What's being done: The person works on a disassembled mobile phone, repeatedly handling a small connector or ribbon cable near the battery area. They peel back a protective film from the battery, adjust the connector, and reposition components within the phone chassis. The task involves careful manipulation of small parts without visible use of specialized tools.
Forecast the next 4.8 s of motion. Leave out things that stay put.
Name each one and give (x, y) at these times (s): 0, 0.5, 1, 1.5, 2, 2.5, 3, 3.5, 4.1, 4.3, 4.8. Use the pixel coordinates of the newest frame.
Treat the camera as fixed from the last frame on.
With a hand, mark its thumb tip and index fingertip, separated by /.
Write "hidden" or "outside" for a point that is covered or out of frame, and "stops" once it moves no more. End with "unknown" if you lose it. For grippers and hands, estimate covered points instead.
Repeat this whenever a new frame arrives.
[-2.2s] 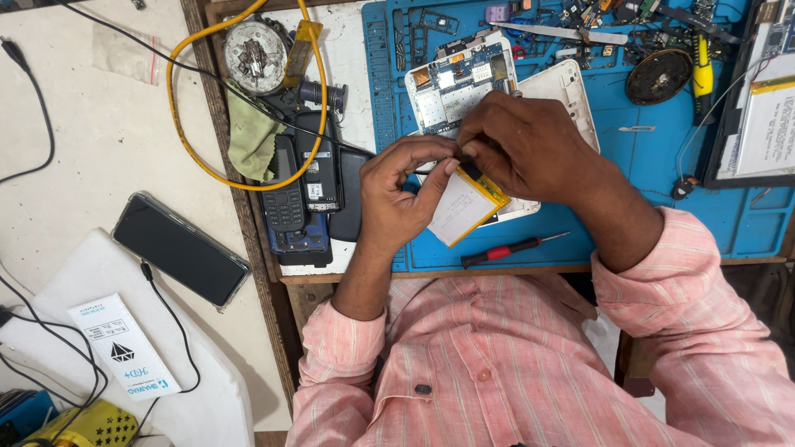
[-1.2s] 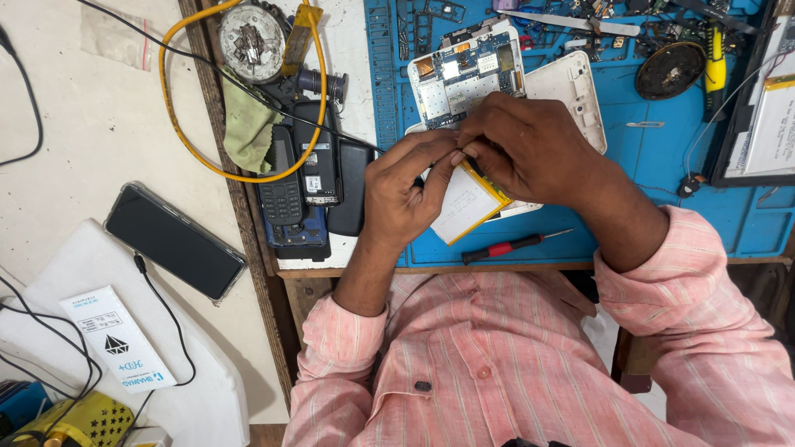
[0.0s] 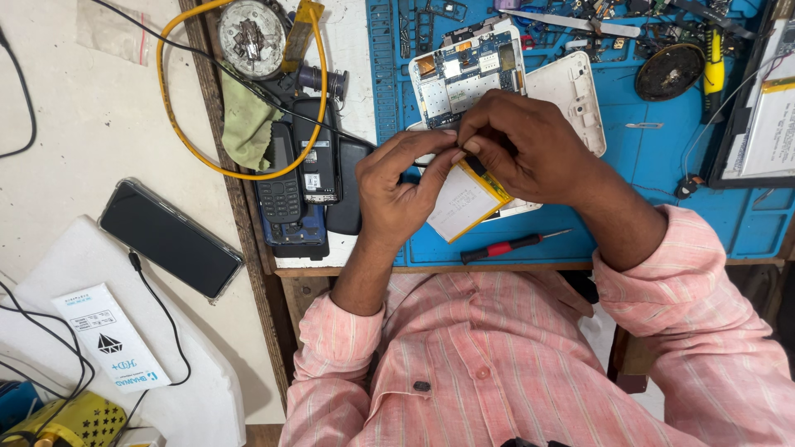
left hand: (455, 152)/(450, 135) (458, 155)/(451, 133) (456, 155)/(452, 140) (458, 155)/(449, 142) (459, 160)/(452, 152) (457, 156)/(446, 145) (447, 154)/(436, 144) stops
right hand: (465, 144)/(469, 137) (464, 142)/(471, 136) (463, 137)/(470, 128) (464, 141)/(471, 130) (466, 144)/(469, 133) (474, 138)/(482, 122) (476, 136)/(483, 117) (475, 132)/(485, 121) stops

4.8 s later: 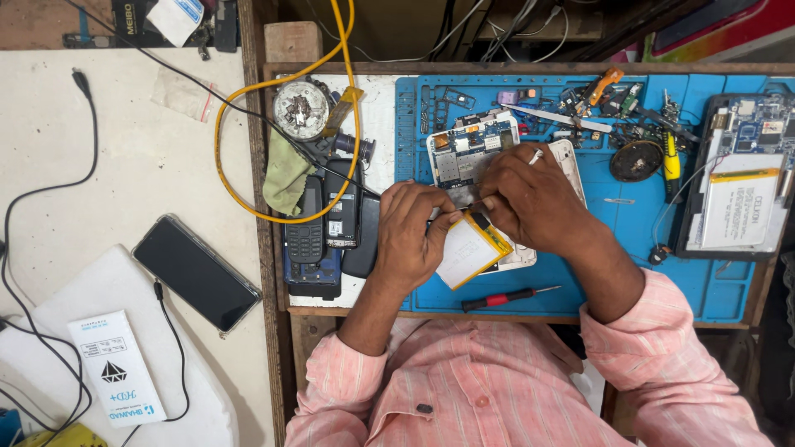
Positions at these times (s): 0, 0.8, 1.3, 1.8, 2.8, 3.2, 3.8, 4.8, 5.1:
silver battery with yellow tape edges: (470, 250) (464, 252) (468, 251) (469, 260) (474, 271) (473, 280) (475, 294) (473, 286) (475, 280)
left hand: (459, 213)/(447, 207) (457, 213)/(445, 208) (457, 212)/(446, 208) (453, 218)/(446, 212) (470, 233)/(466, 225) (468, 239)/(464, 232) (465, 241)/(461, 237) (463, 233)/(456, 229) (463, 229)/(455, 227)
right hand: (485, 201)/(489, 193) (480, 203)/(483, 193) (482, 202)/(484, 194) (485, 209)/(489, 199) (483, 216)/(485, 207) (476, 228)/(481, 217) (480, 244)/(488, 232) (477, 246)/(484, 234) (480, 238)/(480, 226)

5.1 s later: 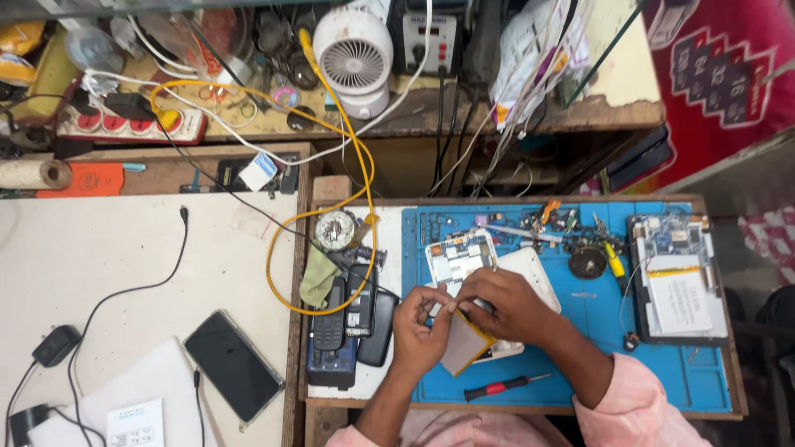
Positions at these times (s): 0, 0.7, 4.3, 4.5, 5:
silver battery with yellow tape edges: (463, 343) (467, 330) (473, 324) (475, 322) (474, 332)
right hand: (463, 308)/(462, 298) (470, 302)/(468, 294) (537, 430)/(525, 419) (517, 335)/(509, 320) (545, 311)/(540, 303)

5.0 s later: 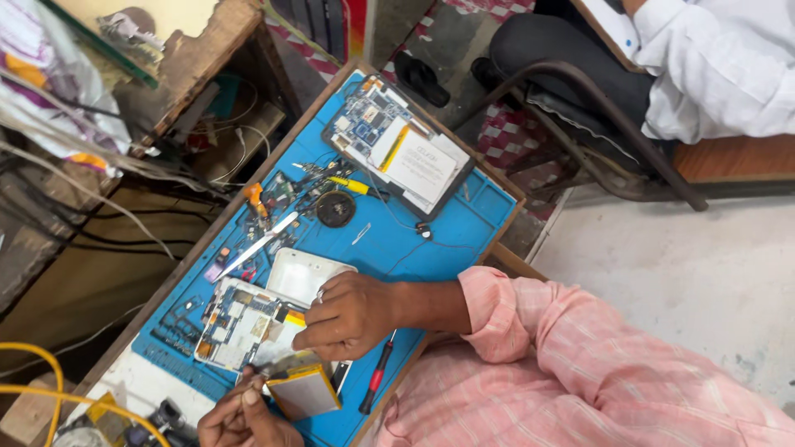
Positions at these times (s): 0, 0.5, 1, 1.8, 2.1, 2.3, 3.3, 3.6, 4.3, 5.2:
silver battery with yellow tape edges: (303, 389) (306, 390) (306, 390) (322, 401) (322, 399) stops
left hand: (246, 389)/(244, 396) (248, 390)/(243, 397) (251, 389)/(247, 399) (271, 390)/(252, 393) (271, 388)/(256, 397) (266, 387)/(251, 395) (263, 382)/(247, 390) (263, 382)/(247, 392) (260, 386)/(245, 388) (258, 381)/(245, 380)
right hand: (313, 343)/(299, 345) (316, 345)/(301, 345) (316, 348)/(300, 347) (291, 396)/(249, 406) (282, 388)/(269, 384) (281, 393)/(263, 388) (281, 388)/(255, 384) (281, 389)/(254, 386) (284, 388)/(269, 383) (287, 388)/(266, 389)

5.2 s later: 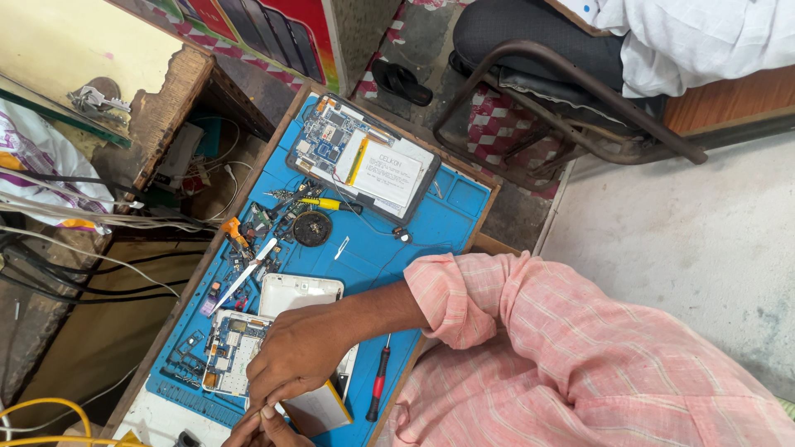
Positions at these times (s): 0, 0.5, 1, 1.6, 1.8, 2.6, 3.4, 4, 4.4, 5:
silver battery with yellow tape edges: (318, 407) (317, 407) (316, 408) (304, 416) (284, 431) (274, 445) stops
left hand: (259, 404)/(248, 404) (260, 405)/(250, 403) (261, 406)/(251, 408) (257, 417)/(248, 422) (244, 426)/(237, 434) (241, 433)/(234, 443) stops
right hand: (275, 408)/(257, 411) (274, 408)/(257, 408) (274, 407)/(258, 411) (279, 407)/(264, 400) (263, 404)/(243, 409) (251, 428)/(232, 432) (243, 434)/(224, 436) (246, 409)/(231, 423) (241, 420)/(230, 419) (249, 414)/(240, 411)

